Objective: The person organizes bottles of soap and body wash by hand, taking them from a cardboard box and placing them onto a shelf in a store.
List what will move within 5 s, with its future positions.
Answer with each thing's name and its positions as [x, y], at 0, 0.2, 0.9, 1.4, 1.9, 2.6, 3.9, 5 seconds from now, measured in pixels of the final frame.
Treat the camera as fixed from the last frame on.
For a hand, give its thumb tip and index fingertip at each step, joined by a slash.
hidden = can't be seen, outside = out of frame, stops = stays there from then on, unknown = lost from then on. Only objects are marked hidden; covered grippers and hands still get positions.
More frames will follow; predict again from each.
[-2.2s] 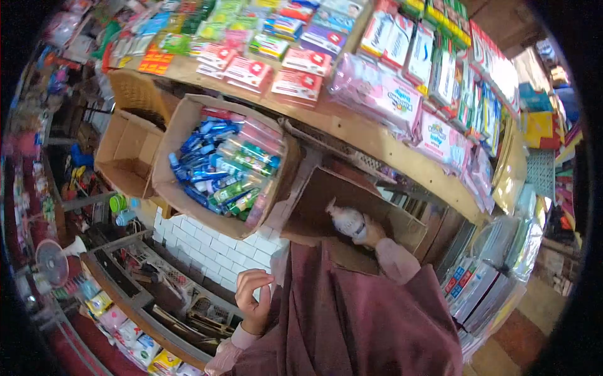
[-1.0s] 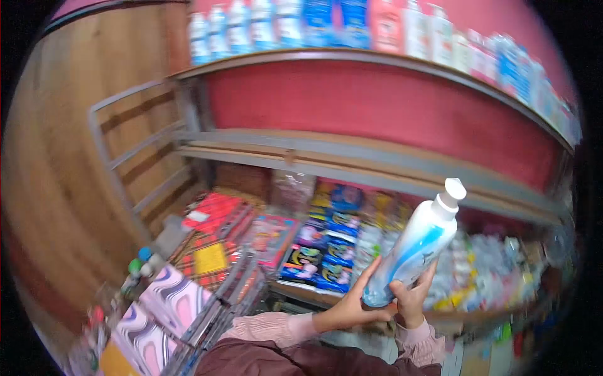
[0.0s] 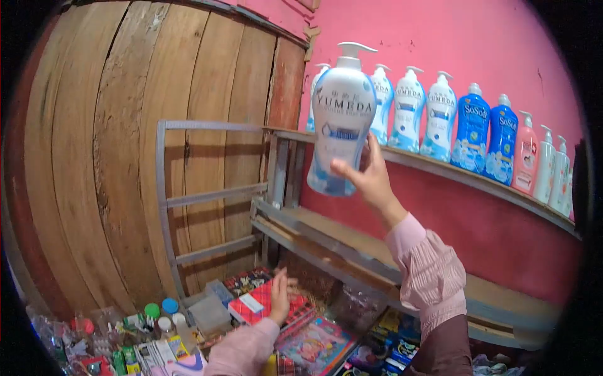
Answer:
white and blue Yumeda pump bottle: [341, 127] [308, 88] [286, 99] [287, 103] [289, 104] [291, 101] [284, 107] hidden
left hand: [283, 276]/[285, 269] [291, 291]/[295, 289] [293, 295]/[293, 300] [292, 295]/[290, 303] [293, 297]/[290, 305] [293, 295]/[291, 304] [298, 299]/[297, 303] [417, 365]/[405, 365]
right hand: [333, 165]/[355, 127] [303, 116]/[327, 88] [282, 111]/[304, 89] [285, 114]/[288, 95] [286, 123]/[285, 116] [288, 123]/[285, 120] [302, 266]/[285, 257] unknown

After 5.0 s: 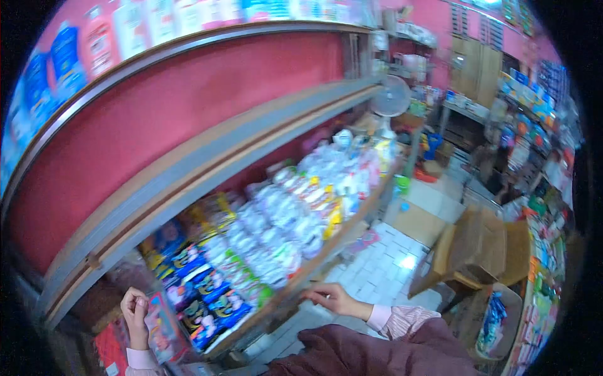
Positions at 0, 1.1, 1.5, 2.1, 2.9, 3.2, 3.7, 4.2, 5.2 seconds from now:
left hand: [143, 298]/[146, 304] [468, 262]/[465, 264] [487, 277]/[481, 278] [506, 303]/[503, 304] [510, 292]/[504, 296] [510, 291]/[504, 295] [508, 294]/[503, 297] [505, 295]/[501, 298] [504, 291]/[499, 294]
right hand: [309, 297]/[303, 296] [469, 265]/[465, 264] [481, 287]/[477, 285] [504, 313]/[501, 312] [486, 328]/[489, 324] [483, 328]/[487, 323] [490, 336]/[503, 329] [490, 340]/[501, 331] [489, 339]/[498, 335]

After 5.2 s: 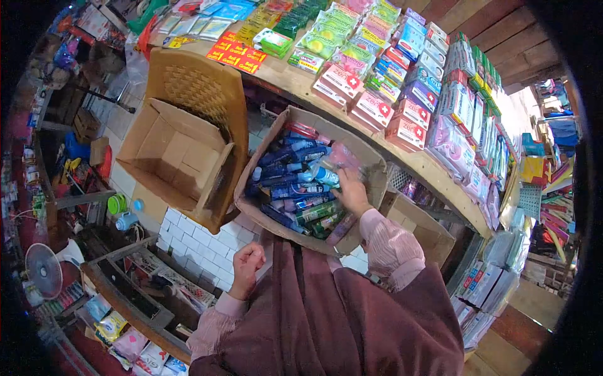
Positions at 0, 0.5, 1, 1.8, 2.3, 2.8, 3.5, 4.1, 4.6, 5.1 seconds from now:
black bottle with white cap: hidden hidden hidden hidden hidden hidden hidden [261, 154] [264, 162] [295, 194]
small light blue bottle: [324, 176] [321, 181] [312, 204] hidden hidden hidden hidden hidden hidden hidden
left hand: [258, 248]/[261, 260] [280, 246]/[280, 256] [292, 246]/[291, 254] [312, 236]/[309, 217] [312, 237]/[310, 215] [311, 239]/[312, 220] [296, 227]/[296, 212] [283, 178]/[280, 169] [294, 192]/[282, 187] [294, 217]/[289, 206]
right hand: [335, 191]/[337, 173] [335, 195]/[337, 179] [334, 209]/[325, 195] [327, 210]/[325, 189] [341, 169]/[344, 149] [291, 169]/[284, 149] [313, 195]/[298, 186] [284, 158]/[283, 149] [292, 180]/[287, 161] [328, 199]/[312, 191]

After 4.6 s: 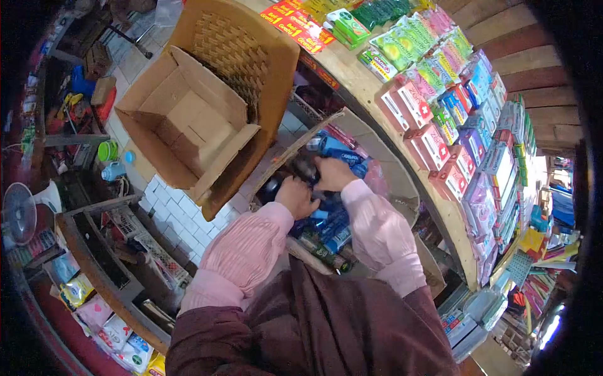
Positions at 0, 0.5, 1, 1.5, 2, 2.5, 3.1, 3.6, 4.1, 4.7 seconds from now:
white Zinc shampoo bottle: hidden [308, 178] [301, 168] [329, 236] [282, 274] [265, 285] [264, 284] [245, 281] [233, 274] [231, 280]
black bottle with white cap: [304, 170] [336, 224] [359, 199] stops
left hand: [316, 204]/[302, 192] [310, 233]/[306, 218] [311, 232]/[305, 219] [315, 246]/[320, 207] [294, 289]/[294, 267] [276, 287]/[279, 264] [275, 288]/[276, 266] [261, 284]/[256, 261] [253, 281]/[249, 258] [253, 285]/[249, 266]
right hand: [317, 189]/[316, 166] [351, 222]/[336, 208] [302, 187]/[309, 160] [307, 251]/[322, 219] [277, 185]/[284, 168] [304, 219]/[304, 196] [342, 169]/[340, 154] [352, 181]/[344, 171] [333, 188]/[335, 174] [296, 183]/[308, 159]

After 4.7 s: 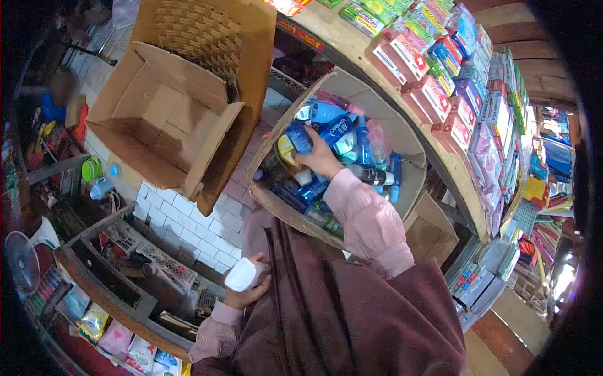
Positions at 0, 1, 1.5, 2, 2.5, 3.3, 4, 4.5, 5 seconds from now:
white Zinc shampoo bottle: [245, 275] [246, 290] [321, 315] [305, 317] [267, 315] [252, 306] [263, 314] outside outside
yellow bottle with white cap: [290, 154] [358, 127] [327, 271] [307, 275] [264, 273] [249, 268] [280, 280] outside outside
blue cologne bottle: [301, 138] [385, 114] [346, 252] [352, 221] hidden hidden hidden hidden hidden
left hand: [268, 276]/[261, 256] [261, 270]/[251, 261] [305, 296]/[314, 286] [301, 294]/[308, 283] [271, 287]/[269, 272] [266, 286]/[259, 274] [288, 311]/[271, 283] [210, 365]/[193, 346] outside/[147, 375]
right hand: [293, 156]/[300, 129] [366, 135]/[382, 95] [340, 272]/[331, 237] [346, 239]/[352, 205] [320, 182]/[316, 162] [360, 185]/[356, 149] [344, 250]/[339, 227] outside outside/[106, 375]

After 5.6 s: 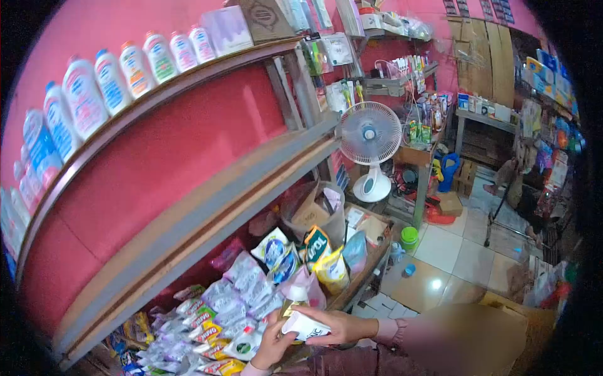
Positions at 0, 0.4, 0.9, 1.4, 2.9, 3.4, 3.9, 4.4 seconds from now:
white Zinc shampoo bottle: [306, 326] [354, 102] [307, 112] [308, 111] [308, 102] stops
yellow bottle with white cap: [293, 305] [306, 275] [302, 276] [302, 271] [287, 174] [249, 152] stops
left hand: [299, 334]/[297, 320] [312, 289]/[309, 285] [303, 287]/[288, 289] [303, 281]/[290, 283] [300, 196]/[278, 199] [290, 280]/[271, 282] [287, 308]/[276, 308] [289, 305]/[282, 303]
right hand: [311, 342]/[296, 303] [349, 105]/[352, 76] [304, 110]/[301, 95] [307, 110]/[299, 100] [291, 166]/[270, 155] [248, 151]/[235, 142] [248, 146]/[232, 145] [236, 144]/[244, 136]

